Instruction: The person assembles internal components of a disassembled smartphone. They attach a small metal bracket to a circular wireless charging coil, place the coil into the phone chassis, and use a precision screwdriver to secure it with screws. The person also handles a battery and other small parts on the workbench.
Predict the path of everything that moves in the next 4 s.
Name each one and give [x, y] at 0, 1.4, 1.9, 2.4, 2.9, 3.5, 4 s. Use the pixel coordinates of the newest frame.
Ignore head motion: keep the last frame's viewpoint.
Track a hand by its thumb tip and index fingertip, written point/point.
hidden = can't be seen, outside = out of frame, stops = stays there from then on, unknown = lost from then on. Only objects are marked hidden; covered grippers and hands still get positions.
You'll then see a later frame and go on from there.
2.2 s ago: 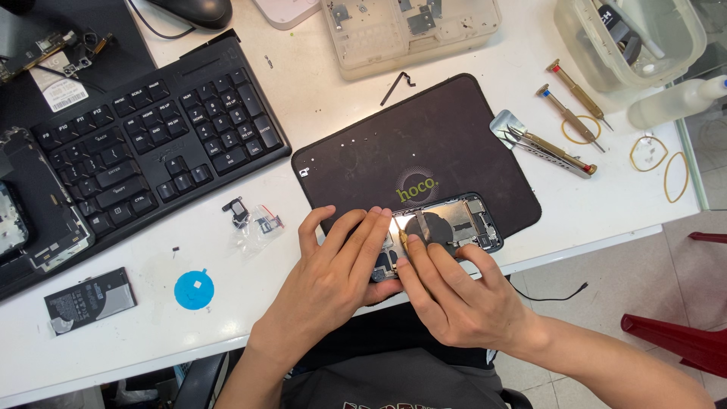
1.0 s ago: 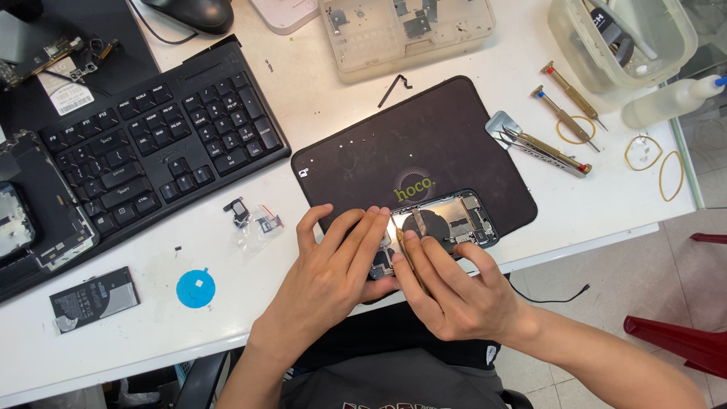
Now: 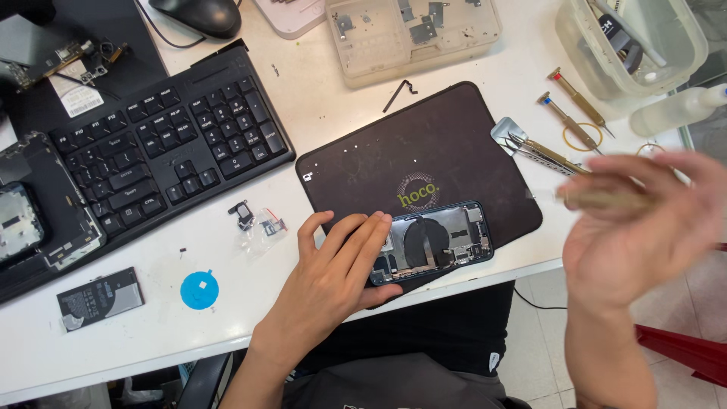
brass-handled blade tool: [596, 199] [453, 190] [452, 192] [453, 196] [452, 248] [447, 248] [447, 253]
left hand: [398, 293]/[382, 219] [406, 232]/[400, 226] [402, 234]/[399, 228] [408, 236]/[396, 219] [415, 281]/[402, 216] [413, 279]/[409, 218] [417, 282]/[411, 219]
right hand: [674, 177]/[644, 162] [449, 184]/[458, 141] [446, 188]/[455, 146] [448, 193]/[460, 152] [453, 262]/[473, 257] [446, 260]/[458, 260] [449, 260]/[452, 260]

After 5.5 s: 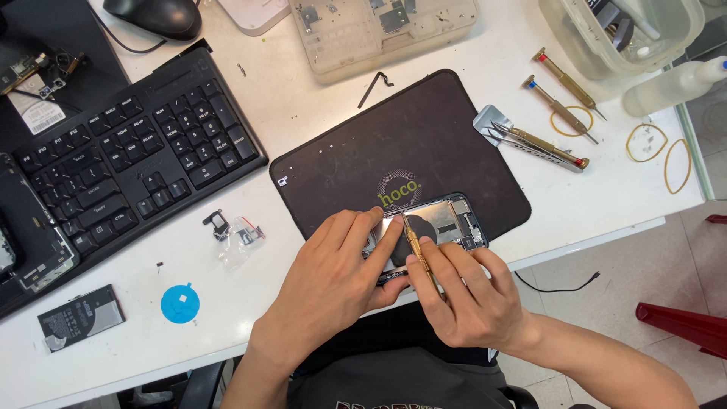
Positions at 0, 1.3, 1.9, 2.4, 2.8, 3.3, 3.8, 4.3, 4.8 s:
open smartphone chassis: [416, 240] [414, 241] [412, 242] [414, 241] [414, 243] [410, 250] [408, 251] [408, 246] [400, 246]
brass-handled blade tool: [424, 260] [421, 260] [423, 262] [420, 260] [419, 260] [524, 241] [547, 183] [536, 171] [536, 171]
left hand: [402, 281]/[392, 220] [401, 280]/[393, 220] [401, 280]/[393, 221] [400, 281]/[392, 222] [401, 280]/[391, 223] [404, 292]/[397, 218] [394, 300]/[392, 248] [397, 292]/[386, 242] [393, 293]/[384, 253]
right hand: [418, 273]/[413, 256] [417, 281]/[413, 258] [413, 280]/[412, 257] [416, 280]/[411, 256] [415, 279]/[410, 259] [541, 260]/[548, 253] [544, 191]/[526, 181] [486, 251]/[467, 228] [433, 257]/[416, 231]

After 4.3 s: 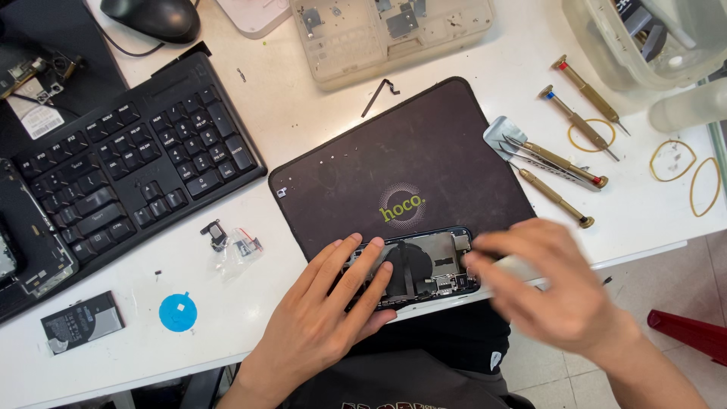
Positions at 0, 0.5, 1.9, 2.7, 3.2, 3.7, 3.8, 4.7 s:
left hand: [393, 316]/[384, 264] [389, 315]/[382, 273] [386, 322]/[384, 280] [365, 317]/[383, 299] [357, 317]/[383, 294] [375, 324]/[377, 294] [368, 317]/[376, 296] [392, 328]/[359, 300]
right hand: [489, 277]/[469, 256] [433, 280]/[415, 253] [438, 280]/[417, 250] [434, 276]/[416, 251] [421, 264]/[422, 247] [418, 259]/[415, 217] [417, 251]/[411, 217] [453, 290]/[454, 258]

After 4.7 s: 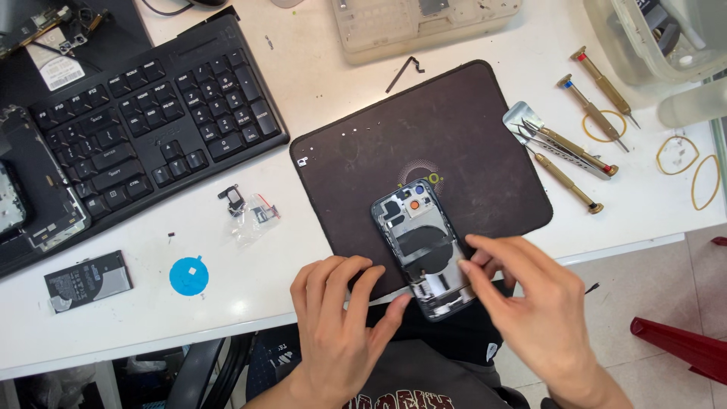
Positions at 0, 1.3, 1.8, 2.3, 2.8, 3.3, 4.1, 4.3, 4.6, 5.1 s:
open smartphone chassis: [423, 249] [382, 255] stops
left hand: [406, 302]/[375, 273] [403, 245]/[409, 222] [400, 246]/[408, 225] [399, 242]/[404, 228] [400, 241]/[409, 223] [406, 245]/[409, 227] [396, 249]/[404, 226] [394, 253]/[403, 228] [393, 252]/[403, 227] [385, 257]/[404, 225]
right hand: [467, 268]/[471, 235] [437, 240]/[432, 222] [438, 237]/[434, 220] [433, 242]/[435, 228] [426, 240]/[429, 227] [423, 235]/[430, 224] stops

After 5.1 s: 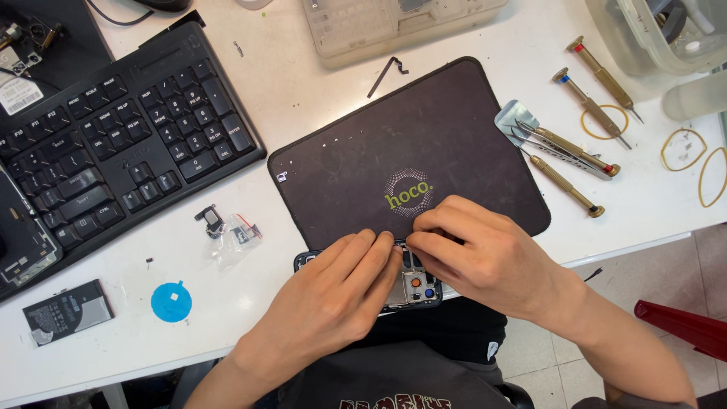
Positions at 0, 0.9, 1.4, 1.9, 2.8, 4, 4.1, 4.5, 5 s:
left hand: [374, 279]/[391, 246] [371, 281]/[384, 249] [373, 280]/[387, 250] [378, 284]/[393, 249] [379, 284]/[390, 250] [376, 285]/[386, 248] [376, 284]/[386, 248] [375, 286]/[389, 254] [351, 284]/[370, 249]

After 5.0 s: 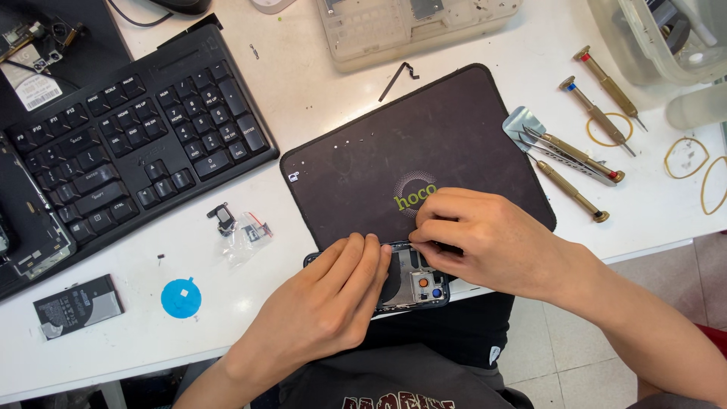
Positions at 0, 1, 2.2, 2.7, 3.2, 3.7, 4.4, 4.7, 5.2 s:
left hand: [361, 279]/[381, 245] [385, 306]/[377, 254] [382, 327]/[369, 261] [369, 331]/[364, 286] [375, 328]/[368, 284] [375, 322]/[370, 278] [386, 323]/[381, 265] [387, 324]/[382, 264] [389, 319]/[384, 254]
right hand: [417, 253]/[422, 243] [400, 248]/[412, 244] [400, 247]/[409, 241] [402, 250]/[409, 241] [401, 250]/[406, 241] [386, 252]/[395, 243] [386, 254]/[393, 245] [385, 253]/[391, 239] [422, 250]/[419, 236]

